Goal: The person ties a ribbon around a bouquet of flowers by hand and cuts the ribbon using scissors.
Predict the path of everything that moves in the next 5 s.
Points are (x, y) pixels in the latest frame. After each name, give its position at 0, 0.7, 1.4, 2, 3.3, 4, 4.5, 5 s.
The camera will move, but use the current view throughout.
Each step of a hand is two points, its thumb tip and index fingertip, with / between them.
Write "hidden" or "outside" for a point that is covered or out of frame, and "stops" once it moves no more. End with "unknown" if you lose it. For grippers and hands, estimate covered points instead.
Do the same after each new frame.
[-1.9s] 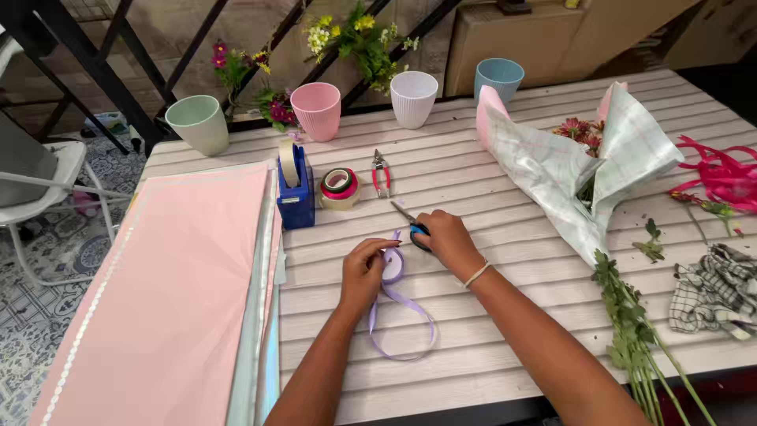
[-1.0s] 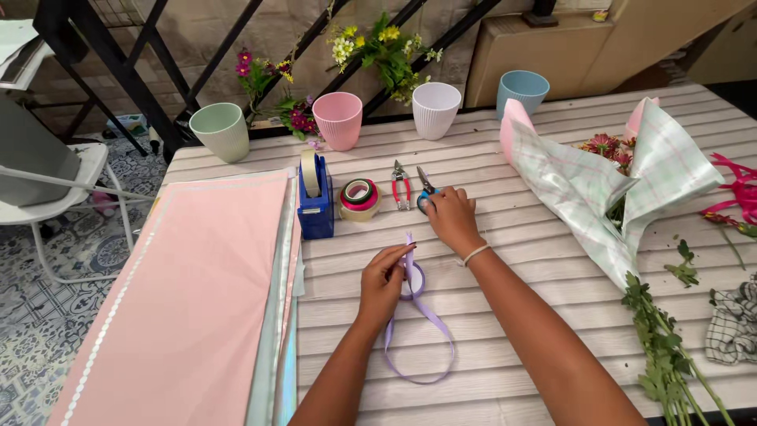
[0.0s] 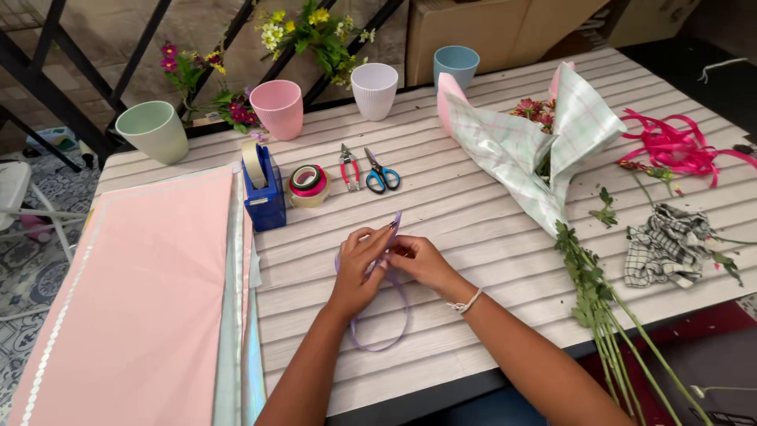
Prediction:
purple satin ribbon on a spool: (386, 266) (435, 254) (440, 255) (441, 257) (446, 255) (469, 218) (470, 208) (462, 208)
left hand: (385, 262)/(395, 229) (380, 256)/(387, 245) (376, 257)/(384, 248) (380, 264)/(371, 247) (410, 249)/(413, 239) (472, 220)/(470, 221) (467, 210)/(468, 208) (456, 206)/(459, 210)
right hand: (378, 258)/(376, 250) (477, 200)/(477, 206) (474, 204)/(472, 213) (471, 206)/(475, 207) (473, 206)/(469, 213) (474, 205)/(474, 207) (484, 201)/(485, 206) (490, 197)/(487, 196)

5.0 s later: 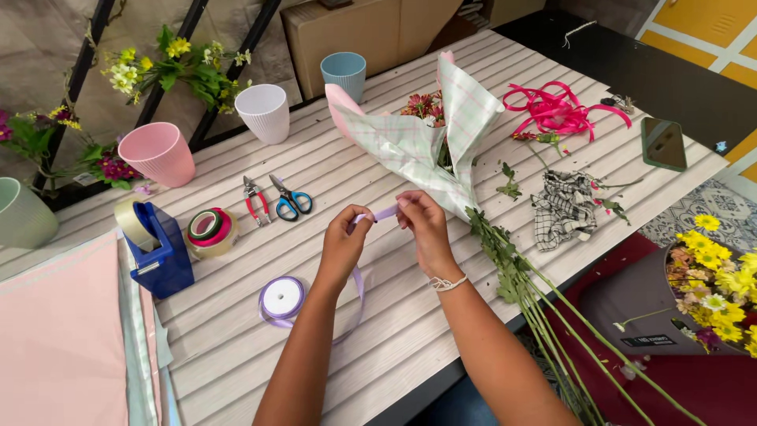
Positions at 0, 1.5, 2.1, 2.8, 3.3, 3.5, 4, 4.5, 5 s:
purple satin ribbon on a spool: (376, 218) (367, 233) (343, 263) (305, 289) (307, 295) (307, 299) stops
flower bouquet wrapped in plaid paper: (439, 160) (439, 160) (439, 160) (439, 160) (439, 160) (439, 160) (440, 164) (429, 164) (366, 190)
left hand: (370, 218)/(374, 220) (367, 225)/(367, 219) (341, 258)/(340, 249) (308, 278)/(299, 259) (311, 280)/(306, 271) (309, 280)/(308, 277) (299, 280)/(300, 276) (305, 278)/(306, 275) (298, 278)/(302, 279)
right hand: (400, 200)/(398, 200) (384, 210)/(372, 222) (357, 249)/(353, 246) (297, 271)/(298, 259) (303, 280)/(304, 270) (305, 287)/(304, 274) (444, 207)/(472, 171) (441, 219)/(457, 189) (394, 248)/(407, 205)

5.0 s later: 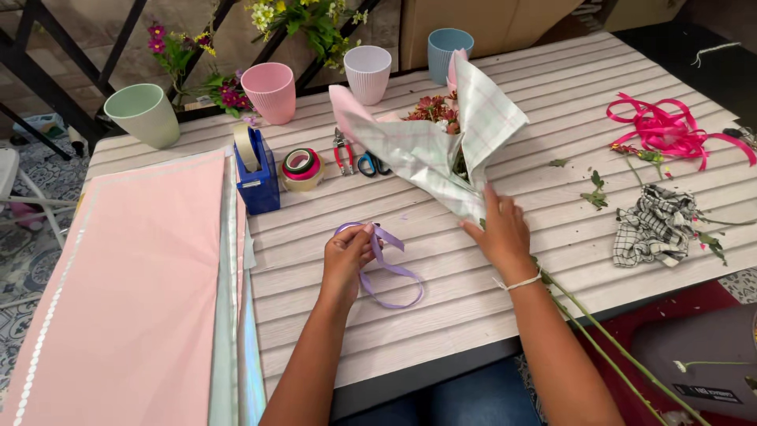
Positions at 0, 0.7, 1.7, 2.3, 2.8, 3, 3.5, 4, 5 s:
purple satin ribbon on a spool: (377, 251) (474, 212) stops
left hand: (372, 225)/(375, 229) (478, 187)/(475, 189) (470, 196)/(471, 193) (471, 196)/(470, 195) (472, 198)/(463, 174) (470, 199)/(453, 168) (470, 201)/(471, 198) stops
right hand: (465, 223)/(488, 186) (481, 195)/(481, 197) (486, 203)/(484, 199) (499, 202)/(486, 196) (494, 203)/(479, 191) (495, 204)/(471, 190) (503, 203)/(477, 187) (507, 206)/(490, 201) (509, 207)/(484, 196)

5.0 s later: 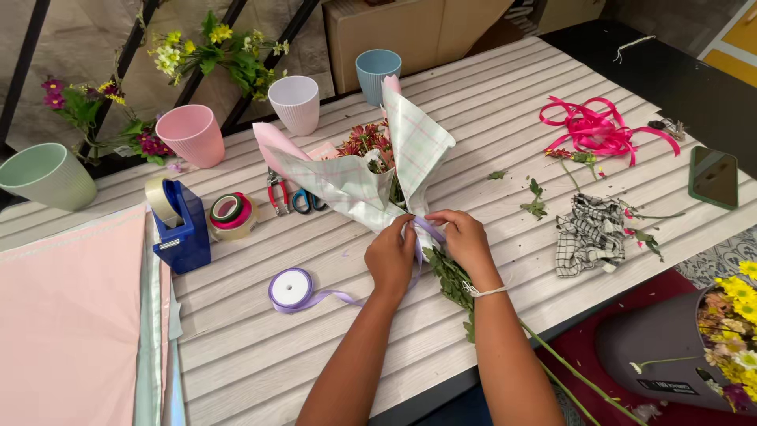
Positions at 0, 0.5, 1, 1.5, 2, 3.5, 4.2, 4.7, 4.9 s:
purple satin ribbon on a spool: (420, 239) (417, 237) (380, 253) (297, 291) (295, 303) (285, 295) stops
left hand: (410, 226)/(413, 220) (409, 229)/(405, 210) (374, 235)/(372, 229) (282, 276)/(281, 263) (285, 279)/(280, 275) (245, 278)/(247, 276) (237, 281)/(236, 279) (230, 282)/(227, 275) (268, 286)/(233, 268)
right hand: (453, 227)/(426, 218) (429, 229)/(426, 223) (392, 245)/(377, 231) (309, 282)/(281, 270) (309, 298)/(289, 279) (290, 306)/(286, 297) (290, 307)/(291, 285) (293, 303)/(292, 280) (295, 302)/(295, 273)

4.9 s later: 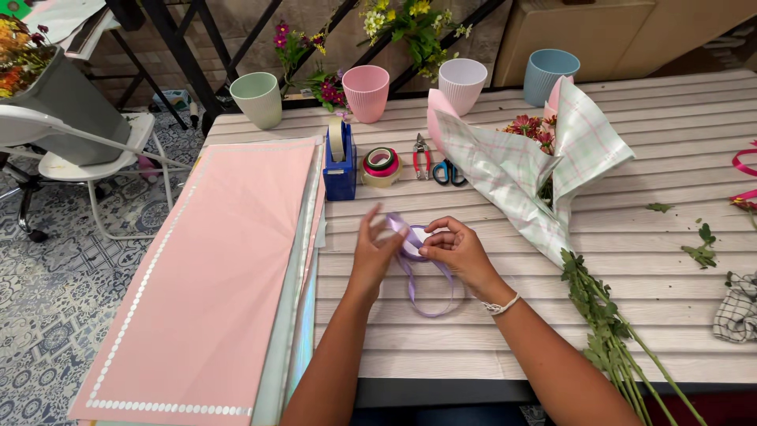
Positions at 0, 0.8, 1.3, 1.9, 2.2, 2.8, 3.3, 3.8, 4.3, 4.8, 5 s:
left hand: (406, 230)/(375, 207) (411, 236)/(394, 215) (405, 238)/(415, 227) (423, 245)/(423, 235) (424, 245)/(424, 238) (423, 246)/(421, 242) (419, 239)/(418, 238) (415, 239)/(417, 238) (417, 238)/(418, 237) (416, 239)/(415, 236) (411, 237)/(412, 234)

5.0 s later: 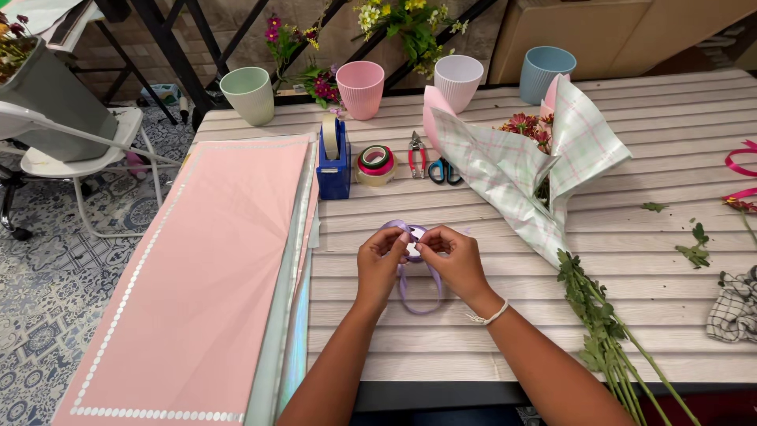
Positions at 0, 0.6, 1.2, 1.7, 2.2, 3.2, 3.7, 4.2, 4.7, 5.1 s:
blue-handled scissors: (442, 170) (442, 170) (442, 170) (441, 180) (457, 222) (449, 236) (441, 249) (434, 255) stops
left hand: (407, 235)/(408, 232) (417, 240)/(412, 233) (400, 231)/(399, 229) (397, 229)/(397, 227) (403, 229)/(403, 228) (400, 231)/(402, 223) (391, 226)/(387, 206) (402, 231)/(396, 209) stops
right hand: (418, 246)/(419, 242) (416, 248)/(418, 243) (434, 204)/(436, 187) (429, 201)/(437, 200) (467, 237)/(478, 229) (443, 254)/(450, 239) (438, 262)/(447, 253) (433, 270)/(441, 262) (432, 271)/(440, 264) (429, 273)/(439, 268)

